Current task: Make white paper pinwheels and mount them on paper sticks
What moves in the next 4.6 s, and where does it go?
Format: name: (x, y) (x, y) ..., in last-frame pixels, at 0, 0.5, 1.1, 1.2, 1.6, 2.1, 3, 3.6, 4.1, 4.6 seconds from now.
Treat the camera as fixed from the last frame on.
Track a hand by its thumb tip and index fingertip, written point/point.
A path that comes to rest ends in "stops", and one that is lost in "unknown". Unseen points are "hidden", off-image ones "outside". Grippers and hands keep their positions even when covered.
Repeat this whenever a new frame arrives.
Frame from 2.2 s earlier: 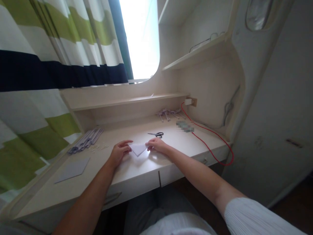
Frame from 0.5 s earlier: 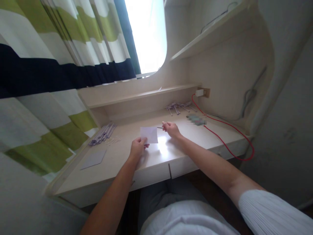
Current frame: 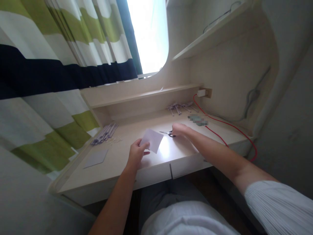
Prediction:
square white paper sheet: (152, 140) (150, 137) (151, 140) (153, 141) (159, 145) (164, 150) (153, 149) (155, 150) stops
black-handled scissors: (169, 133) (176, 144) (174, 137) (178, 135) (185, 139) (185, 141) (182, 178) (174, 187) stops
left hand: (151, 142)/(149, 141) (150, 139)/(147, 138) (152, 142)/(150, 146) (153, 143)/(151, 146) (159, 147)/(157, 152) (159, 150)/(161, 151) (150, 150)/(146, 149) (153, 151)/(149, 149) (154, 153)/(150, 151) (152, 152)/(150, 151)
right hand: (170, 132)/(171, 130) (177, 141)/(178, 138) (173, 142)/(177, 145) (173, 140)/(176, 145) (168, 144)/(171, 143) (169, 144)/(169, 145) (178, 196)/(183, 192) (167, 207)/(176, 202) (168, 203)/(177, 199) (168, 201)/(180, 200)

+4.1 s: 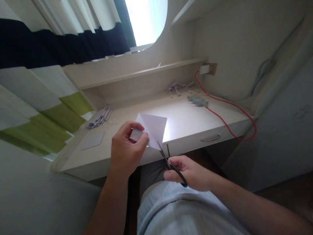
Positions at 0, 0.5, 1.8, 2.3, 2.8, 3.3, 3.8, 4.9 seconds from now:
square white paper sheet: (150, 131) (150, 130) (154, 131) (156, 132) (156, 133) (156, 134) (156, 134) (162, 138)
black-handled scissors: (169, 164) (169, 163) (170, 161) (170, 160) (170, 160) (171, 160) (171, 159) (180, 121)
left hand: (149, 133)/(144, 130) (146, 132)/(144, 131) (145, 134)/(147, 132) (147, 135)/(149, 134) (148, 135)/(149, 134) (149, 136)/(150, 135) (148, 135)/(149, 135) (153, 143)/(159, 138)
right hand: (163, 180)/(172, 175) (163, 178)/(175, 176) (162, 175)/(175, 174) (163, 173)/(174, 174) (163, 171)/(175, 175) (164, 172)/(176, 174) (165, 171)/(177, 173) (170, 130)/(172, 130)

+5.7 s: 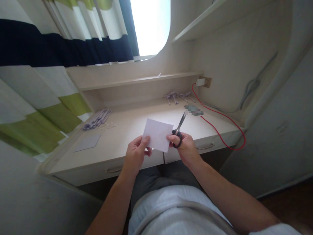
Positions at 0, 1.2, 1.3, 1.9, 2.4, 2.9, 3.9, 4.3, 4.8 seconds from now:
square white paper sheet: (157, 135) (150, 136) (150, 136) (151, 136) (151, 136) (150, 136) (154, 138) stops
black-handled scissors: (179, 130) (170, 170) (170, 170) (171, 169) (171, 168) (170, 167) (170, 165) stops
left hand: (151, 136)/(152, 143) (142, 139)/(140, 152) (143, 139)/(141, 151) (145, 139)/(142, 150) (145, 138)/(142, 151) (145, 138)/(142, 151) (148, 140)/(145, 153) stops
right hand: (166, 135)/(168, 140) (162, 187)/(173, 182) (162, 187)/(174, 182) (163, 182)/(174, 185) (163, 179)/(175, 184) (163, 178)/(176, 182) (163, 173)/(175, 179) stops

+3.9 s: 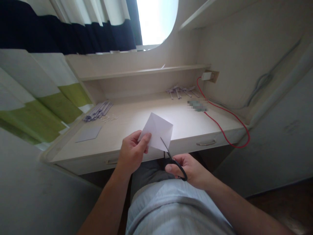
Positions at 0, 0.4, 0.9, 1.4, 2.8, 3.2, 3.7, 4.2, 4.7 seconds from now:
square white paper sheet: (156, 132) (157, 132) (157, 132) (156, 131) (161, 139) (160, 136) (146, 128) (148, 129) (150, 131)
black-handled scissors: (172, 159) (172, 158) (173, 158) (172, 159) (180, 135) (179, 134) (170, 157) (166, 167) (166, 166)
left hand: (150, 134)/(147, 147) (150, 134)/(147, 148) (150, 134)/(147, 147) (149, 134)/(147, 146) (156, 136)/(155, 142) (157, 138)/(154, 149) (142, 131)/(139, 145) (144, 131)/(141, 145) (146, 133)/(142, 147)
right hand: (164, 168)/(176, 173) (164, 166)/(175, 173) (164, 167)/(176, 172) (164, 168)/(175, 174) (169, 144)/(172, 149) (167, 140)/(170, 146) (163, 167)/(168, 167) (157, 181)/(165, 178) (156, 180)/(166, 177)

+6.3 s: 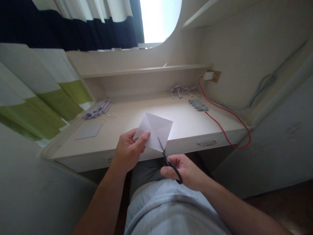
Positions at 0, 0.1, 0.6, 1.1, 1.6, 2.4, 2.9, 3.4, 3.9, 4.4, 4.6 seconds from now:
square white paper sheet: (154, 132) (155, 133) (154, 133) (154, 133) (155, 133) (155, 134) (144, 129) (159, 148) (161, 135) stops
black-handled scissors: (168, 161) (168, 161) (168, 160) (168, 159) (168, 159) (168, 159) (175, 158) (177, 133) (183, 130) (182, 133) (181, 134)
left hand: (149, 132)/(144, 146) (150, 133)/(145, 147) (151, 133)/(146, 146) (151, 134)/(145, 146) (150, 133)/(145, 147) (151, 134)/(145, 147) (142, 132)/(140, 138) (157, 144)/(153, 147) (157, 136)/(157, 142) (157, 135)/(155, 145) (156, 134)/(154, 144)
right hand: (159, 173)/(170, 175) (159, 172)/(170, 174) (159, 169)/(170, 174) (159, 169)/(171, 175) (160, 169)/(172, 174) (160, 169)/(172, 174) (168, 167)/(177, 171) (167, 141)/(168, 143) (171, 135)/(173, 139) (170, 136)/(174, 144) (169, 139)/(171, 146)

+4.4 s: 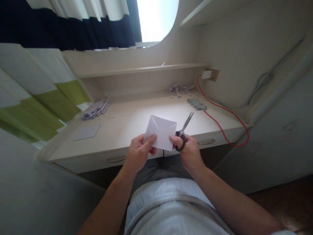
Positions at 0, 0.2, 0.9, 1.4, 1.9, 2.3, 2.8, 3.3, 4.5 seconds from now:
square white paper sheet: (160, 133) (160, 133) (152, 127) (154, 129) (154, 128) (153, 129) (152, 130) (157, 134) (157, 134)
black-handled scissors: (182, 133) (181, 134) (174, 163) (172, 161) (172, 159) (172, 159) (171, 158) (171, 157) (171, 156)
left hand: (158, 135)/(156, 144) (156, 134)/(154, 144) (147, 130)/(146, 137) (150, 132)/(149, 139) (149, 132)/(148, 139) (149, 132)/(147, 140) (149, 132)/(147, 140) (153, 136)/(151, 144) (153, 136)/(151, 145)
right hand: (171, 136)/(174, 143) (169, 138)/(172, 146) (167, 174)/(174, 176) (165, 170)/(172, 174) (164, 167)/(173, 173) (164, 167)/(174, 174) (164, 166)/(174, 174) (162, 165)/(171, 172) (162, 162)/(172, 170)

